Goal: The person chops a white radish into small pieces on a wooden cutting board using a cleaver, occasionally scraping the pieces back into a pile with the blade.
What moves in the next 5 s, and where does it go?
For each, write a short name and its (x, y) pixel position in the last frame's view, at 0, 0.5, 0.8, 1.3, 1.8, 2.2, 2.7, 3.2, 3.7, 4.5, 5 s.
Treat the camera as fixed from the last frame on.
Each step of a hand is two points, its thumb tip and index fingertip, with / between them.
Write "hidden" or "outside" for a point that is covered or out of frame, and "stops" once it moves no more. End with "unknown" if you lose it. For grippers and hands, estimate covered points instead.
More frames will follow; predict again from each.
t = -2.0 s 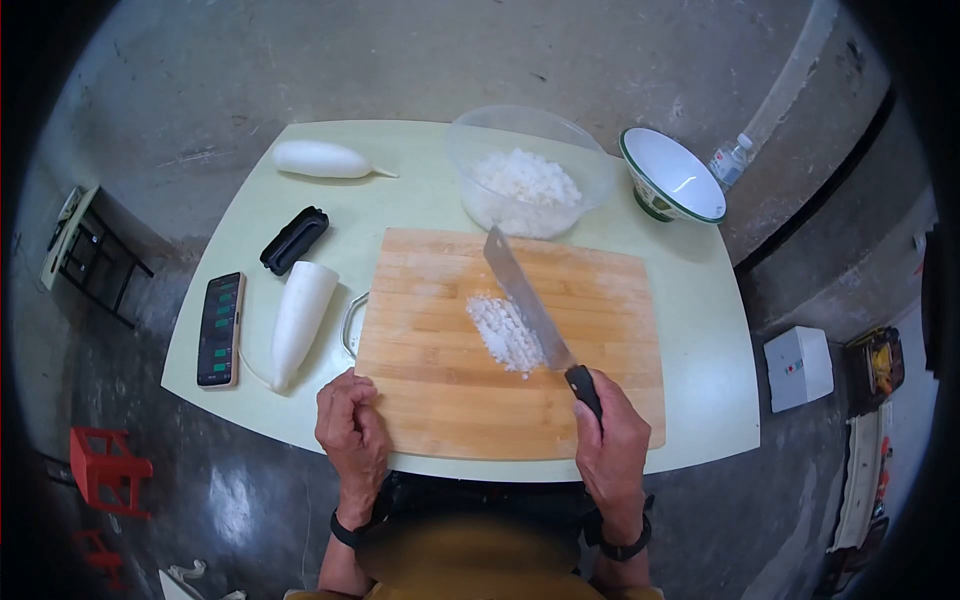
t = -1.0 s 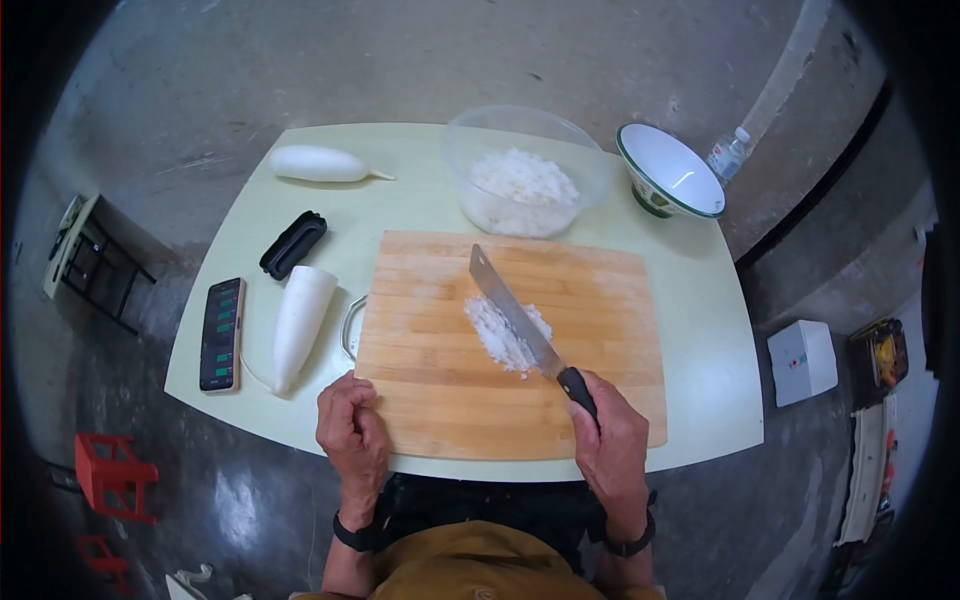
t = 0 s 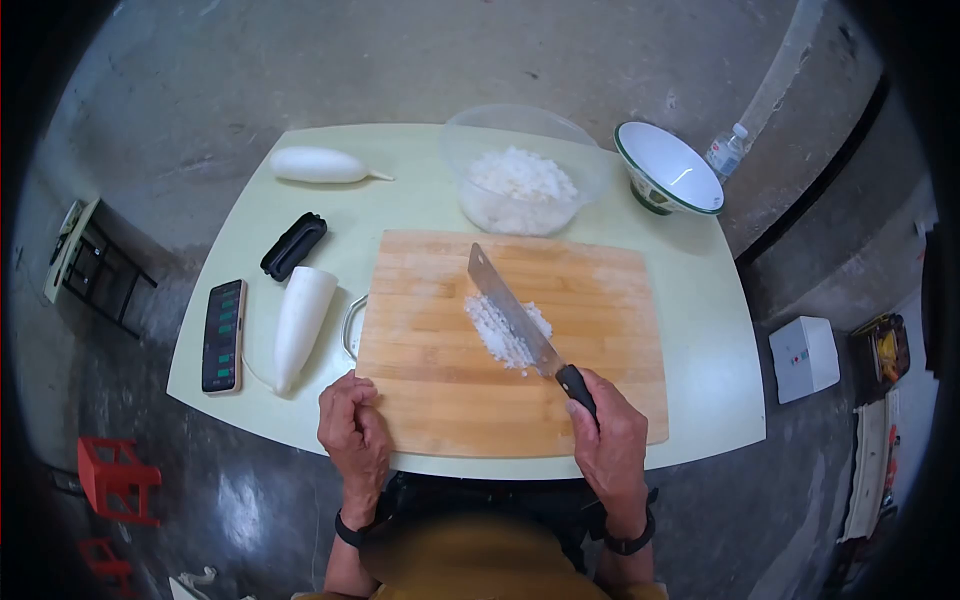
cleaver with black handle: (522, 324) (518, 327) (511, 327) (506, 332) (524, 326) (540, 316) (538, 320) (546, 315) (559, 313) stops
right hand: (576, 403)/(580, 369) (571, 405)/(574, 371) (568, 411)/(572, 376) (561, 412)/(568, 376) (578, 406)/(582, 371) (587, 400)/(593, 368) (588, 400)/(593, 367) (593, 394)/(600, 362) (604, 391)/(611, 361) stops

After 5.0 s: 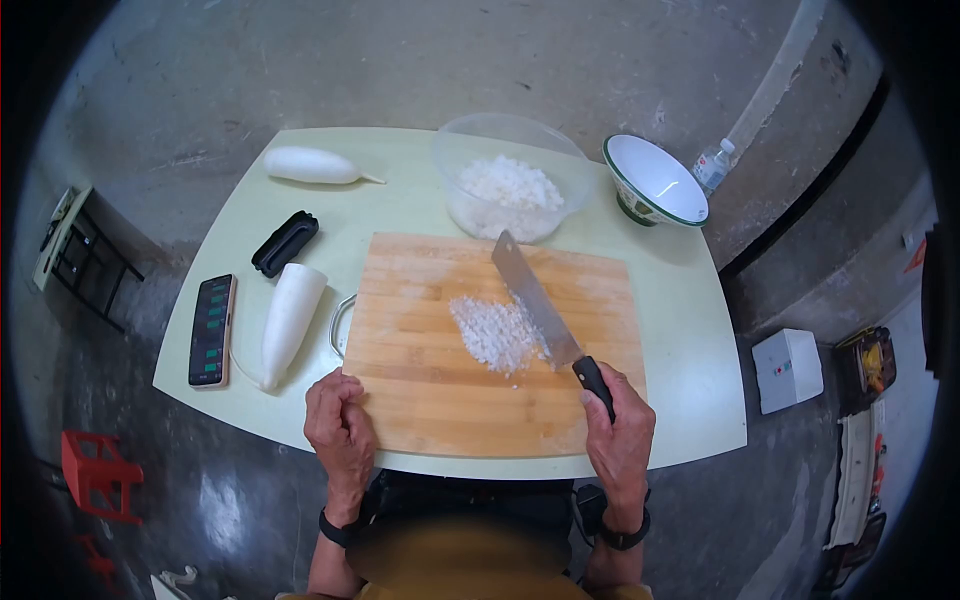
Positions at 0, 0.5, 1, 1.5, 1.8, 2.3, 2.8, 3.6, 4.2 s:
cleaver with black handle: (543, 313) (552, 310) (548, 307) (546, 312) (546, 318) (521, 326) (496, 338) (504, 337) (492, 334)
right hand: (586, 394)/(593, 364) (592, 390)/(600, 361) (590, 389)/(597, 360) (590, 391)/(597, 361) (591, 392)/(597, 362) (572, 399)/(576, 370) (553, 411)/(556, 379) (558, 413)/(564, 383) (547, 409)/(551, 376)

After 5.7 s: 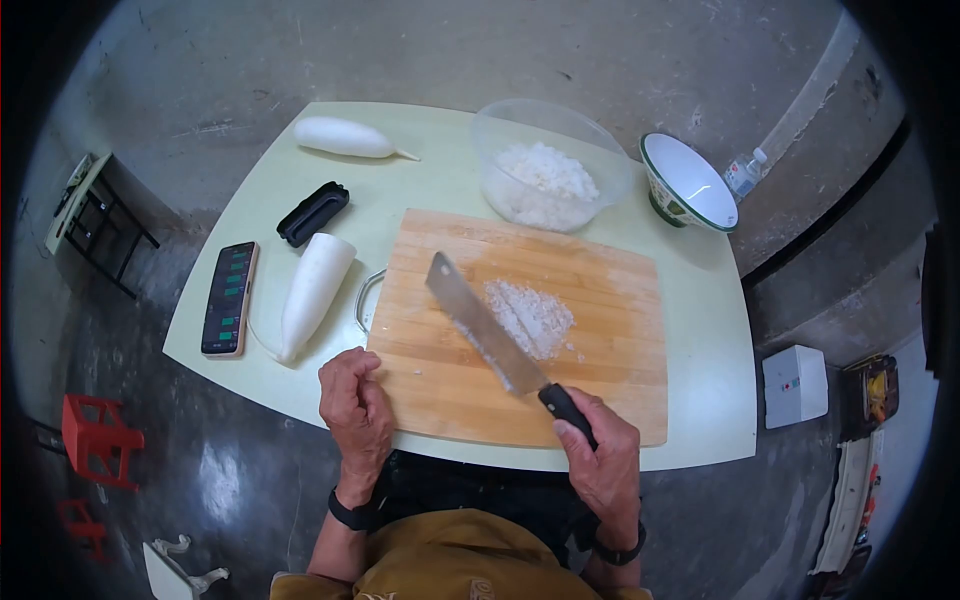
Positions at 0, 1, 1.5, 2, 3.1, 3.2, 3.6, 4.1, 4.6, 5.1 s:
cleaver with black handle: (498, 342) (489, 349) (483, 321) (559, 302) (561, 333) (561, 323) (591, 315) (616, 323) (597, 334) (588, 328)
right hand: (558, 422)/(563, 389) (557, 432)/(560, 399) (538, 403)/(543, 372) (602, 379)/(610, 339) (588, 402)/(600, 365) (594, 399)/(605, 363) (608, 392)/(622, 357) (628, 403)/(644, 370) (603, 424)/(627, 388) (600, 427)/(622, 389)

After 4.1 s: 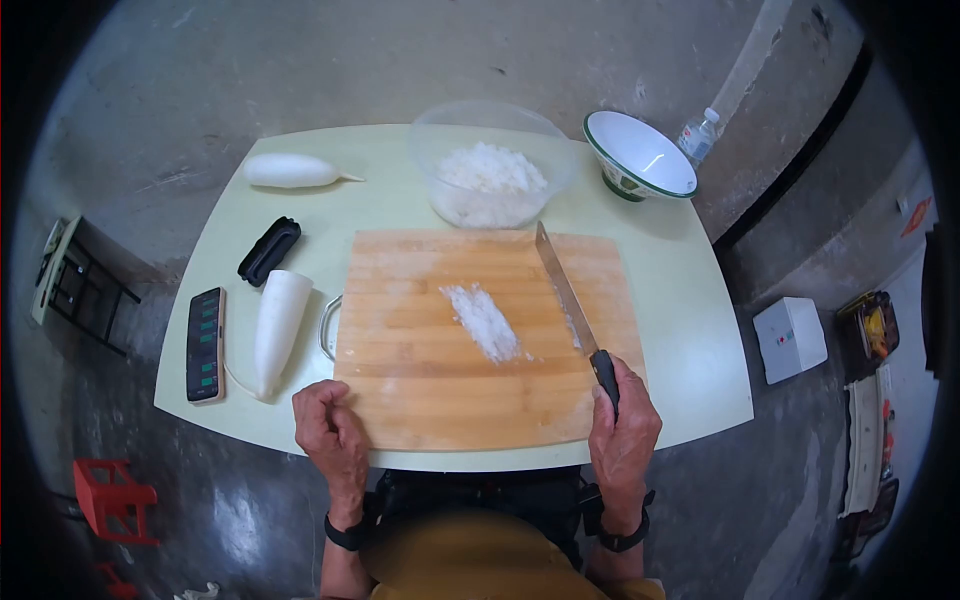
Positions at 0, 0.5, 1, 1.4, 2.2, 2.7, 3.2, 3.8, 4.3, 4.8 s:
cleaver with black handle: (573, 312) (554, 327) (542, 323) (534, 362) (518, 333) (519, 282) (491, 313) (500, 298) (505, 293) (507, 295)
left hand: (331, 413)/(338, 391) (329, 409)/(337, 391) (330, 411)/(338, 391) (330, 410)/(338, 390) (328, 411)/(337, 390) (330, 408)/(339, 387) (340, 394)/(338, 370) stops
right hand: (599, 391)/(610, 355) (575, 416)/(593, 377) (572, 420)/(588, 379) (626, 402)/(621, 375) (601, 328)/(585, 307) (609, 328)/(601, 300) (574, 363)/(569, 327) (580, 353)/(576, 319) stops

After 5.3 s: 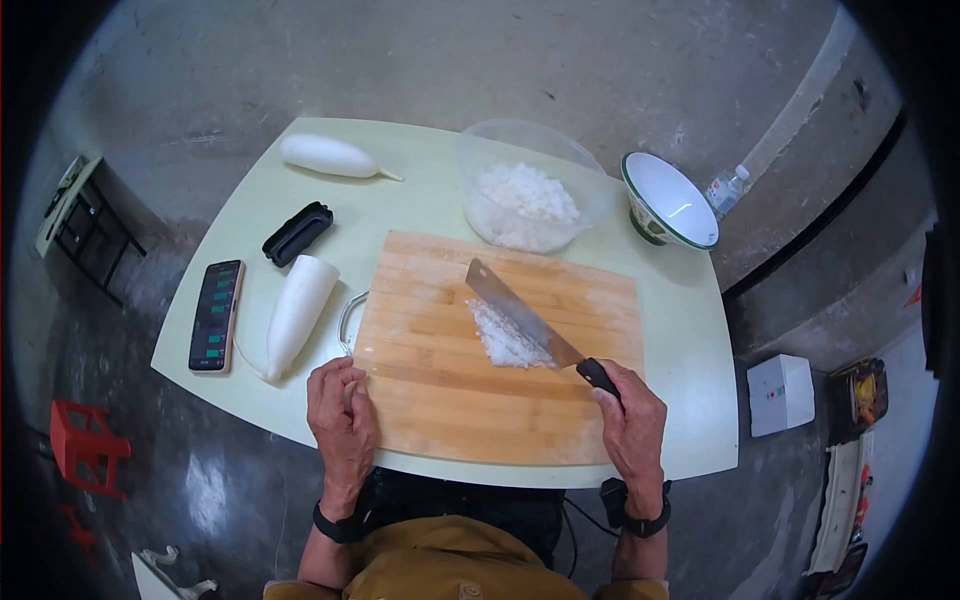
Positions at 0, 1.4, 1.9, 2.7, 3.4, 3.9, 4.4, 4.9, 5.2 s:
cleaver with black handle: (534, 324) (520, 339) (519, 342) (532, 330) (535, 329) (525, 331) (530, 329) (540, 327) (543, 330)
right hand: (598, 391)/(600, 360) (587, 408)/(589, 377) (585, 412)/(585, 383) (591, 404)/(596, 373) (590, 402)/(599, 373) (584, 404)/(594, 372) (587, 402)/(596, 371) (592, 402)/(602, 372) (594, 403)/(604, 371)

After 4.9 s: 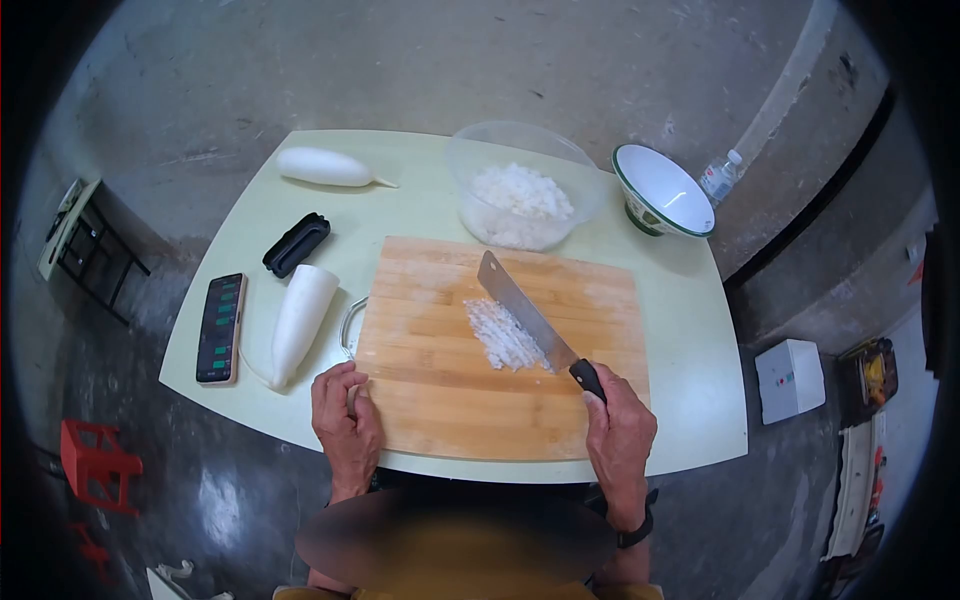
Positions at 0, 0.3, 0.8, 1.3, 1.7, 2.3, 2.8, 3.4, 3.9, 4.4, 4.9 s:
cleaver with black handle: (535, 322) (539, 325) (542, 327) (613, 310) (534, 334) (526, 329) (509, 305) (580, 322) (535, 339) (606, 349) (542, 345)
right hand: (592, 394)/(600, 363) (594, 395)/(602, 363) (600, 397)/(608, 366) (644, 385)/(651, 353) (585, 400)/(590, 363) (599, 386)/(593, 353) (575, 375)/(556, 333) (634, 402)/(625, 357) (611, 404)/(595, 366) (628, 432)/(637, 395) (564, 434)/(577, 393)

